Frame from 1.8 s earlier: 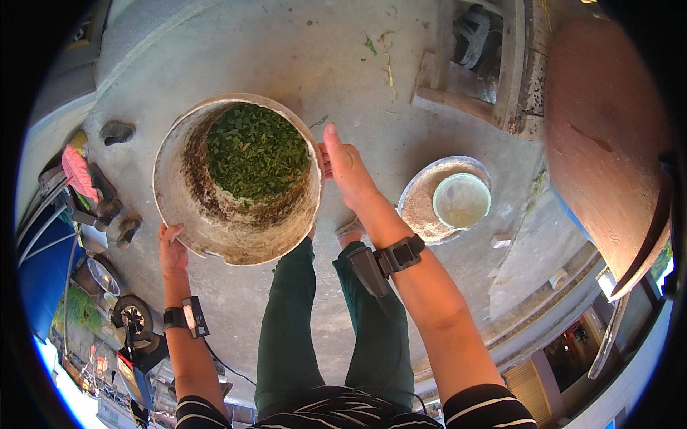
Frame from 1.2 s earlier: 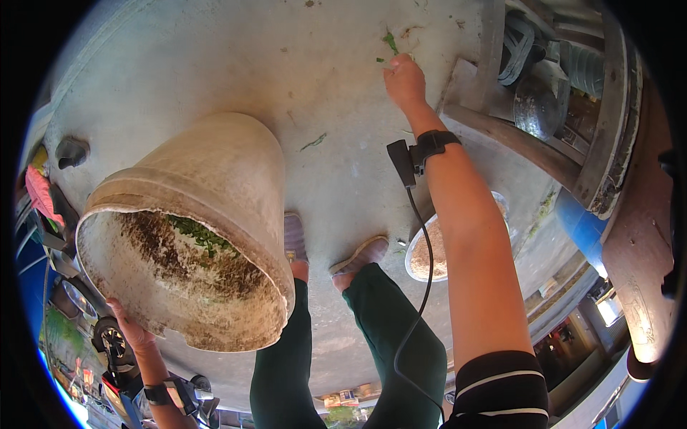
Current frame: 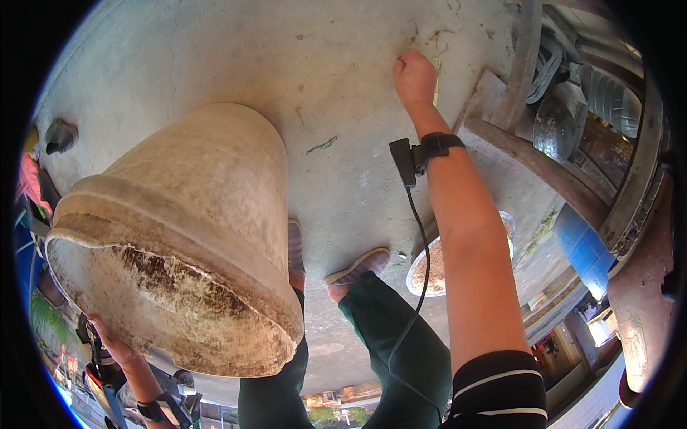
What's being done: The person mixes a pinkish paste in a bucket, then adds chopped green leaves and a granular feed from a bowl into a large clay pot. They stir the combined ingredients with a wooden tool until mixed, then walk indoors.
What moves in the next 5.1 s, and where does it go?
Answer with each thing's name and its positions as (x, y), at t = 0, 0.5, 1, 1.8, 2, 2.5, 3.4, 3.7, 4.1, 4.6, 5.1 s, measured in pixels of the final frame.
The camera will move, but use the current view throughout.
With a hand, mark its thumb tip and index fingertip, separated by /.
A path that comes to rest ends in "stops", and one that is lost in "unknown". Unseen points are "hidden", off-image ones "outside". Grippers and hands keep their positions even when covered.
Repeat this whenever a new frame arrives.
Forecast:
white plastic bucket: (182, 242) (182, 246) (193, 235) (173, 256) (173, 256) (173, 256) (197, 170) (237, 195) (209, 202) stops
green leaf scraps: (404, 56) (420, 78) (446, 119) (184, 400) (169, 387) hidden hidden hidden hidden hidden hidden
light green plastic bowl: (476, 261) (476, 261) (476, 261) (476, 261) (476, 261) (476, 261) (476, 261) (476, 261) (482, 255) (511, 300) (503, 281)
left hand: (88, 317)/(98, 294) (90, 317)/(98, 297) (101, 289)/(102, 270) (162, 374)/(161, 370) (173, 358)/(172, 352) (155, 320)/(103, 299) (196, 288)/(221, 262) (285, 299)/(317, 289) (319, 358)/(343, 294) (425, 298)/(407, 271) (428, 272)/(399, 251)
right hand: (397, 60)/(402, 61) (413, 35)/(415, 34) (474, 135)/(466, 134) (186, 409)/(191, 406) (179, 372)/(174, 366) (202, 359)/(190, 350) (436, 356)/(436, 349) (452, 326)/(451, 319) (482, 253)/(489, 247) (509, 287)/(530, 274) (473, 281)/(501, 271)

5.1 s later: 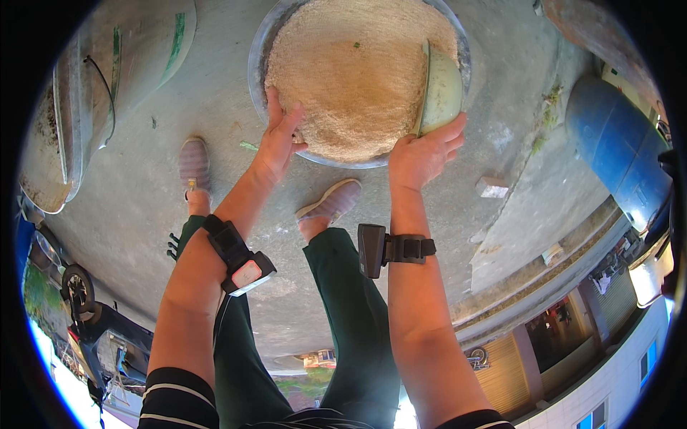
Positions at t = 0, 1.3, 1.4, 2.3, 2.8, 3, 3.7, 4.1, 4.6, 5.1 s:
light green plastic bowl: (440, 90) (429, 84) (430, 84) (430, 85) (394, 86) (399, 90) hidden hidden hidden (395, 222)
left hand: (299, 100)/(274, 93) (404, 85)/(388, 74) (402, 88)/(389, 63) (395, 79)/(365, 54) (341, 58)/(321, 75) (281, 54)/(330, 82) (42, 326)/(54, 299) (61, 328)/(71, 315) (61, 314)/(70, 304) (88, 293)/(102, 289)
right hand: (415, 139)/(463, 117) (415, 113)/(417, 98) (415, 111)/(418, 97) (415, 112)/(415, 98) (418, 117)/(425, 107) (429, 123)/(432, 109) (432, 81)/(415, 32) unknown

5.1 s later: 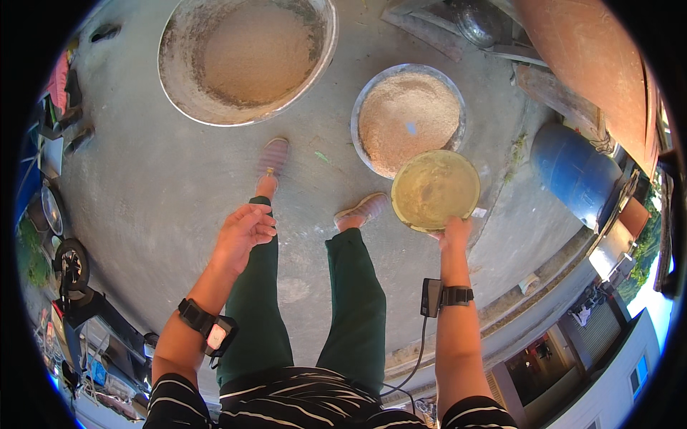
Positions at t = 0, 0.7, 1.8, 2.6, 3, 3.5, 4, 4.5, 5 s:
light green plastic bowl: (435, 191) (405, 197) (470, 136) (473, 8) (548, 2) stops
large metal feed basin: (409, 120) (409, 120) (409, 120) (409, 120) (409, 120) (410, 122) (437, 162) (483, 130) (77, 234)
left hand: (256, 209)/(267, 210) (282, 217)/(292, 220) (276, 202)/(288, 203) (289, 190)/(299, 187) (340, 150)/(328, 135) (362, 143)/(355, 133) (315, 251)/(301, 198) (270, 417)/(228, 345) outside
right hand: (448, 215)/(454, 202) (397, 210)/(391, 202) (468, 179)/(471, 168) (483, 15)/(477, 13) (472, 116)/(479, 113) (454, 167)/(459, 162) (507, 250)/(514, 230) (633, 239)/(622, 200) unknown

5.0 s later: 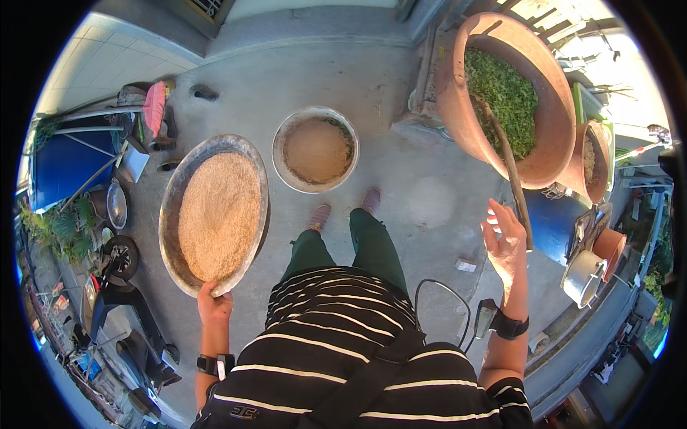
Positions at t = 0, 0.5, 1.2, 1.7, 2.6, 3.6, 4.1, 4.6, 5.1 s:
large metal feed basin: (215, 216) (243, 215) (273, 225) (268, 231) (263, 228) (254, 193) (249, 187) (277, 156) (406, 159)
wooden-handled stirring tool: (509, 166) (509, 166) (509, 166) (509, 166) (509, 166) (450, 212) (417, 230) (438, 232) (438, 245)
left hand: (212, 281)/(211, 270) (240, 292)/(234, 277) (252, 291)/(245, 276) (252, 293)/(244, 280) (247, 292)/(238, 278) (225, 266)/(225, 254) (225, 266)/(223, 249) (216, 226)/(206, 201) (340, 156)/(381, 142)
right hand: (485, 223)/(490, 202) (351, 213)/(327, 179) (314, 253)/(299, 234) (288, 211)/(279, 203) (337, 157)/(348, 149) (451, 225)/(458, 203) (416, 237)/(421, 214) (434, 253)/(447, 230) (426, 271)/(446, 254)

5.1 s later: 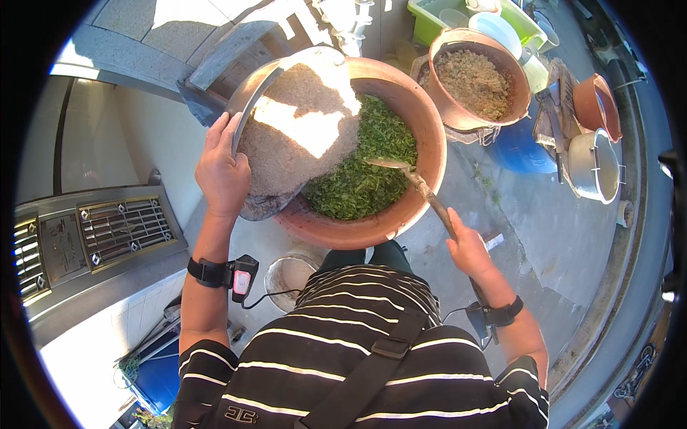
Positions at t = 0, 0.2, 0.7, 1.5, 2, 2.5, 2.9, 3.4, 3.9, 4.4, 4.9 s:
large metal feed basin: (292, 131) (306, 123) (326, 125) (320, 149) (269, 120) (285, 109) (356, 69) outside outside (388, 1) outside
wooden-handled stirring tool: (438, 209) (437, 218) (432, 220) (442, 197) (431, 190) (422, 193) stops
left hand: (229, 155)/(235, 116) (247, 158)/(263, 121) (269, 165)/(289, 145) (291, 207)/(306, 187) (192, 177)/(197, 138) (189, 178)/(182, 151) (230, 121)/(246, 107) (294, 184)/(293, 182) (312, 186)/(317, 188) (300, 157)/(311, 165) (280, 141)/(311, 137)
right hand: (450, 244)/(453, 210) (450, 254)/(453, 219) (446, 254)/(445, 221) (466, 232)/(450, 197) (431, 208)/(416, 181) (388, 211)/(349, 176) (485, 81)/(475, 55) outside outside outside (320, 97)/(309, 91)

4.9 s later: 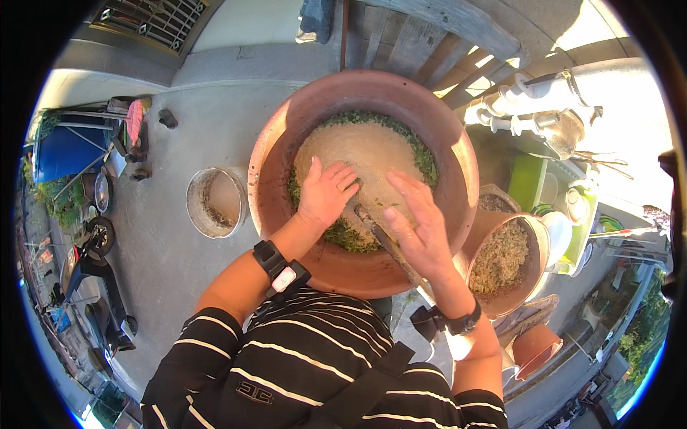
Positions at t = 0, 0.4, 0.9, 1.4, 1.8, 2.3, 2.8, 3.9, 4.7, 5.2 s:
wooden-handled stirring tool: (392, 249) (392, 249) (392, 249) (392, 249) (401, 254) (369, 269) (371, 281) (359, 248) (366, 242) (376, 228)
left hand: (318, 154)/(349, 162) (326, 183)/(362, 174) (307, 256)/(317, 238) (233, 291)/(232, 287) (313, 261)/(315, 242) (379, 280)/(378, 273) (378, 288)/(380, 283) (368, 252)/(372, 245) (373, 245)/(379, 240) (387, 248)/(392, 244)
right hand: (387, 212)/(391, 179) (384, 168)/(374, 166) (423, 271)/(443, 251) (431, 301)/(440, 271) (441, 326)/(456, 295) (396, 356)/(408, 331) (372, 371)/(395, 343) (372, 343)/(388, 313) (369, 342)/(390, 313) (366, 340)/(387, 309)

